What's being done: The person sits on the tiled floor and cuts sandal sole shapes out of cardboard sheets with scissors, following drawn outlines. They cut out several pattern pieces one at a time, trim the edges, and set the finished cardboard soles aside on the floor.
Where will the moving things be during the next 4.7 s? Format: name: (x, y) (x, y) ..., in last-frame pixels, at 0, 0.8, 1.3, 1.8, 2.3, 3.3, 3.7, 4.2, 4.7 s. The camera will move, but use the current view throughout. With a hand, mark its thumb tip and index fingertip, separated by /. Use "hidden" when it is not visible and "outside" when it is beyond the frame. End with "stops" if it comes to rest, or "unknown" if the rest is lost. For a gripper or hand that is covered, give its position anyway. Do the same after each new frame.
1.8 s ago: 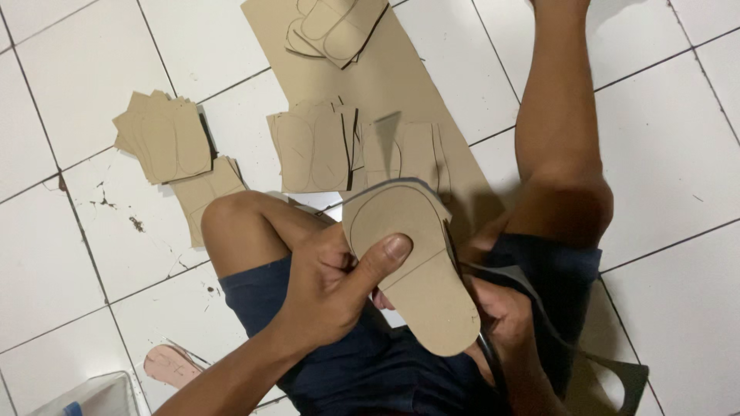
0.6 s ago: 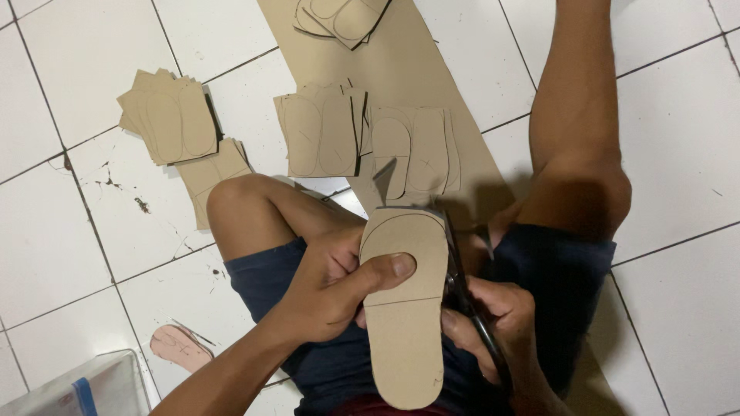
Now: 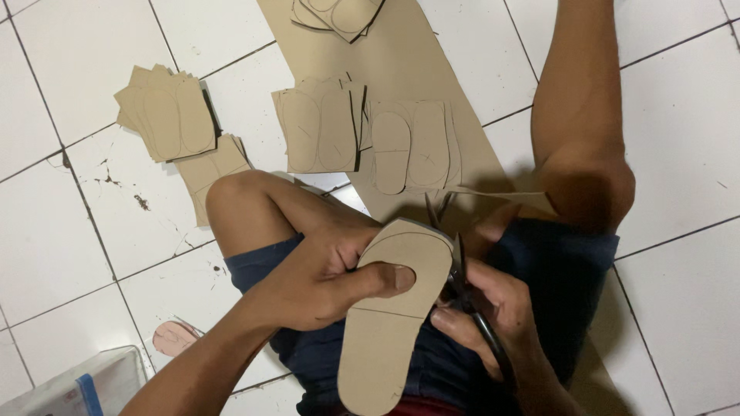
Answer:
black scissors: (462, 295) (457, 273) (452, 276) (447, 277) (450, 287) (452, 290) (471, 244) (503, 239) (515, 235)
cardboard sole with dark back: (388, 312) (360, 259) (352, 249) (344, 240) (352, 249) (352, 241) (454, 243) (433, 212) (436, 208)
left hand: (402, 273)/(421, 276) (395, 243)/(421, 241) (391, 243)/(405, 246) (385, 242)/(393, 248) (389, 260)/(390, 259) (375, 269)/(382, 264) (429, 258)/(436, 208) (420, 243)/(423, 206) (425, 234)/(426, 201)
right hand: (436, 314)/(434, 288) (450, 307)/(426, 271) (447, 312)/(430, 281) (442, 321)/(432, 293) (438, 329)/(432, 297) (434, 329)/(445, 314) (464, 260)/(435, 259) (473, 250)/(469, 264) (463, 261)/(468, 251)

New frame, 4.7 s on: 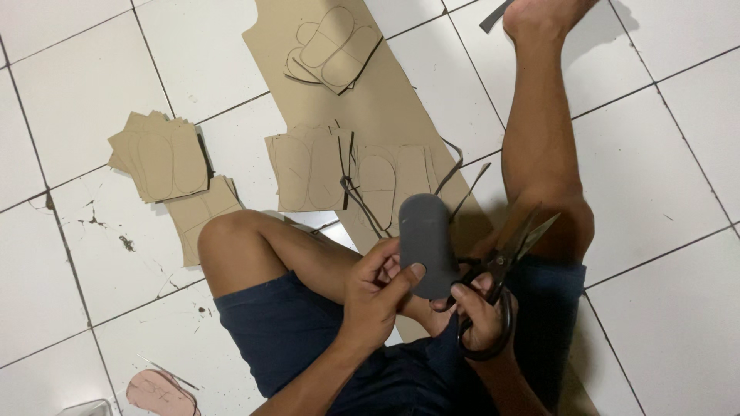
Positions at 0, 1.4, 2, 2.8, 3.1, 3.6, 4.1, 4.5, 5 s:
black scissors: (497, 268) (464, 310) (469, 271) (571, 275) (569, 267) (406, 239) (412, 225) (444, 212) (446, 197)
cardboard sole with dark back: (427, 245) (420, 285) (404, 276) (510, 243) (512, 229) (413, 193) stops
cardboard offcut with thin strips: (445, 183) (445, 183) (445, 183) (444, 207) (404, 89) (238, 121) (201, 145) (228, 150) (565, 181)
left hand: (419, 268)/(418, 239) (407, 260)/(419, 254) (399, 250)/(409, 243) (433, 230)/(442, 210) (389, 127)/(386, 114) (247, 148)/(253, 147) (240, 173)/(254, 171) (258, 177)/(275, 176) (390, 232)/(387, 219)
right hand: (452, 293)/(457, 283) (438, 304)/(446, 295) (451, 295)/(449, 299) (526, 284)/(524, 272) (518, 273)/(513, 256) (393, 249)/(410, 262) (404, 234)/(411, 243) (429, 217)/(431, 232) (433, 208)/(453, 207)

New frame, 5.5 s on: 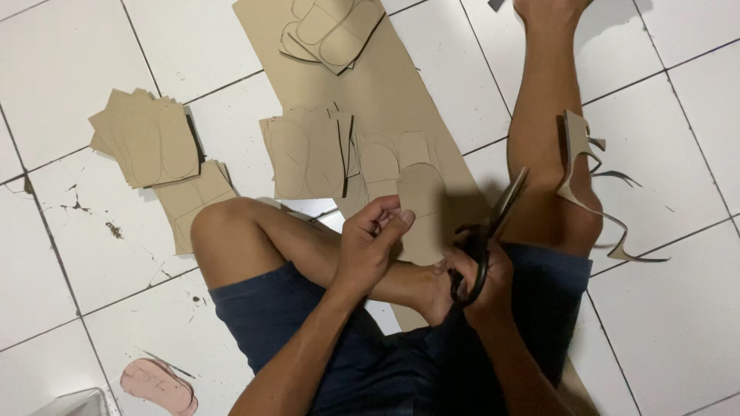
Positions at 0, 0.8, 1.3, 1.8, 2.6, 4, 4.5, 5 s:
black scissors: (486, 239) (487, 252) (478, 310) (473, 303) (475, 276) (501, 250) (508, 205) (625, 115)
cardboard sole with dark back: (421, 214) (424, 228) (426, 266) (420, 276) (421, 291) (419, 174) stops
left hand: (407, 216)/(412, 203) (410, 227)/(418, 204) (407, 241)/(417, 227) (416, 245)/(405, 271) (433, 256)/(440, 253) (453, 243)/(457, 230) (416, 251)/(414, 239) (398, 211)/(394, 207)
right hand: (450, 252)/(454, 245) (446, 287)/(453, 264) (452, 302)/(459, 277) (457, 303)/(463, 287) (462, 299)/(466, 282) (478, 265)/(485, 252) (492, 216)/(481, 222) (593, 126)/(619, 114)

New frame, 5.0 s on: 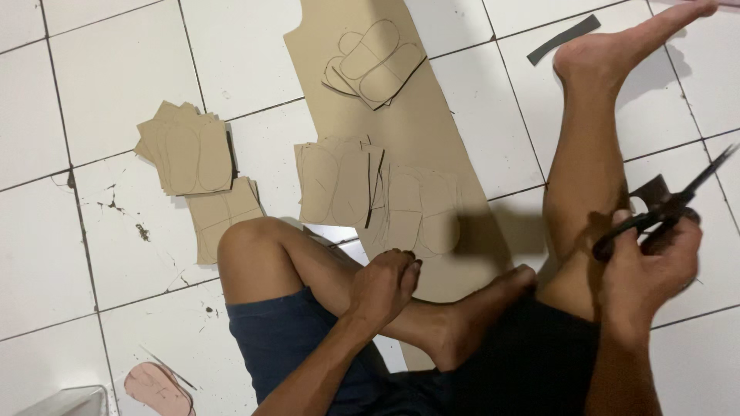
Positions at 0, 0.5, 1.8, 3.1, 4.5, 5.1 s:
black scissors: (661, 214) (646, 173) (467, 215) (495, 231) (507, 220) (492, 223)
stack of traced cardboard sheets: (339, 183) (339, 183) (339, 183) (339, 183) (340, 179) (353, 176)
cardboard sheet with two sole outlines: (382, 64) (388, 51) (421, 225) (435, 234) (411, 243) (411, 243)
left hand: (416, 268)/(411, 262) (409, 89)/(398, 59) (421, 248)/(389, 211) (422, 242)/(395, 199) (354, 191)/(302, 162) (325, 186)/(305, 172)
right hand: (627, 219)/(656, 212) (609, 179)/(608, 182) (449, 231)/(472, 220) (466, 239)/(478, 239) (489, 231)/(492, 237) (473, 234)/(474, 242)

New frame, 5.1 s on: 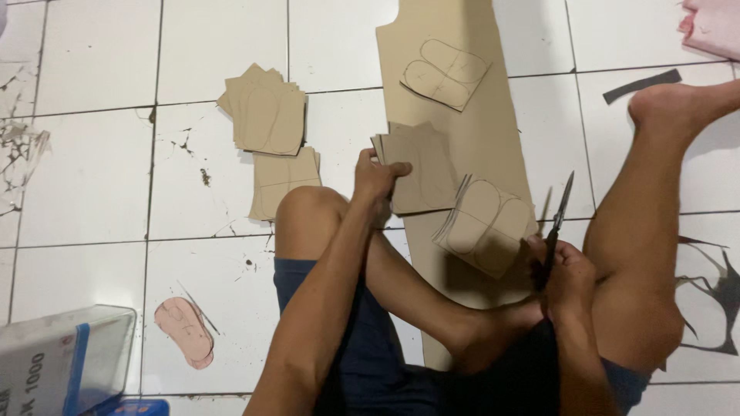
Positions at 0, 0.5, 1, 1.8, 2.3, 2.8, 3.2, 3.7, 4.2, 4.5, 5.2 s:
black scissors: (555, 231) (556, 223) (529, 211) (516, 184) (510, 228) (590, 271) (638, 293) (613, 289) (590, 293) (574, 287) (623, 286)
stack of traced cardboard sheets: (416, 168) (410, 147) (467, 206) (451, 163) (414, 155) stops
stack of cross-lined cardboard sheets: (283, 179) (283, 179) (283, 179) (225, 188) (445, 223) (486, 235) (507, 236) (497, 239) (493, 243) (496, 243) (545, 233)
left hand: (412, 161)/(390, 148) (407, 153)/(398, 126) (360, 152)/(346, 126) (211, 191)/(210, 188) (397, 213)/(407, 208) (471, 250)/(479, 225) (452, 234)/(458, 211) (461, 226)/(466, 212) (469, 246)/(477, 238) (482, 253)/(489, 235) (461, 202)/(462, 193)
right hand: (534, 238)/(532, 247) (549, 234)/(538, 233) (503, 227)/(502, 229) (484, 194)/(491, 192) (494, 243)/(491, 239) (557, 275)/(568, 270) (604, 289)/(610, 280) (601, 289)/(601, 281) (566, 294)/(578, 288) (543, 292)/(559, 286) (583, 291)/(590, 282)

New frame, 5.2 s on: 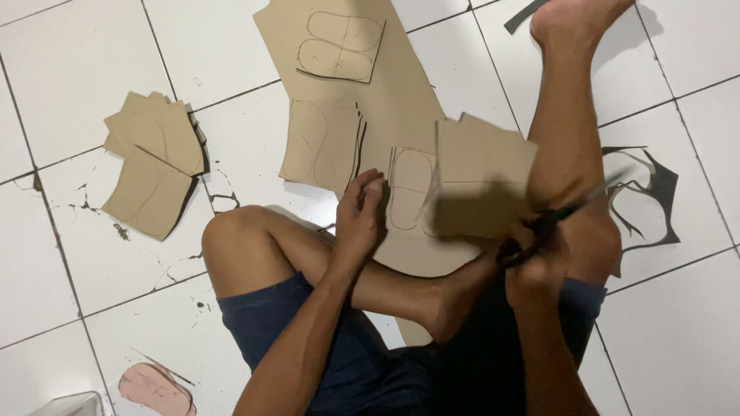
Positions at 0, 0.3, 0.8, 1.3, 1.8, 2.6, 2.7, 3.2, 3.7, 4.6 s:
black scissors: (549, 220) (468, 211) (501, 184) (534, 192) (490, 206) (510, 209) (558, 210) (597, 209) (463, 195) (519, 206)
stack of traced cardboard sheets: (323, 144) (323, 144) (323, 144) (323, 144) (323, 144) (323, 144) (323, 144) (323, 144) (323, 144) (339, 169)
stack of cross-lined cardboard sheets: (483, 179) (435, 187) (427, 192) (427, 192) (427, 192) (448, 199) (486, 181) (512, 180) (423, 189) (437, 202)
cardboard sheet with two sole outlines: (340, 47) (340, 47) (352, 34) (361, 16) (377, 108) (363, 147) (343, 133) (420, 188) hidden hidden
left hand: (377, 182)/(379, 172) (401, 191)/(390, 172) (354, 24)/outside (352, 56)/(342, 54) (354, 152)/(349, 163) (328, 178)/(335, 181) (322, 169)/(323, 181) (390, 228)/(396, 218) (402, 201)/(370, 165) (314, 170)/(345, 162)
right hand: (517, 235)/(520, 224) (463, 231)/(474, 226) (478, 197)/(483, 190) (501, 203)/(503, 205) (469, 214)/(478, 229) (477, 210)/(483, 213) (529, 210)/(528, 204) (550, 216)/(551, 201) (453, 213)/(465, 199) (495, 225)/(504, 209)

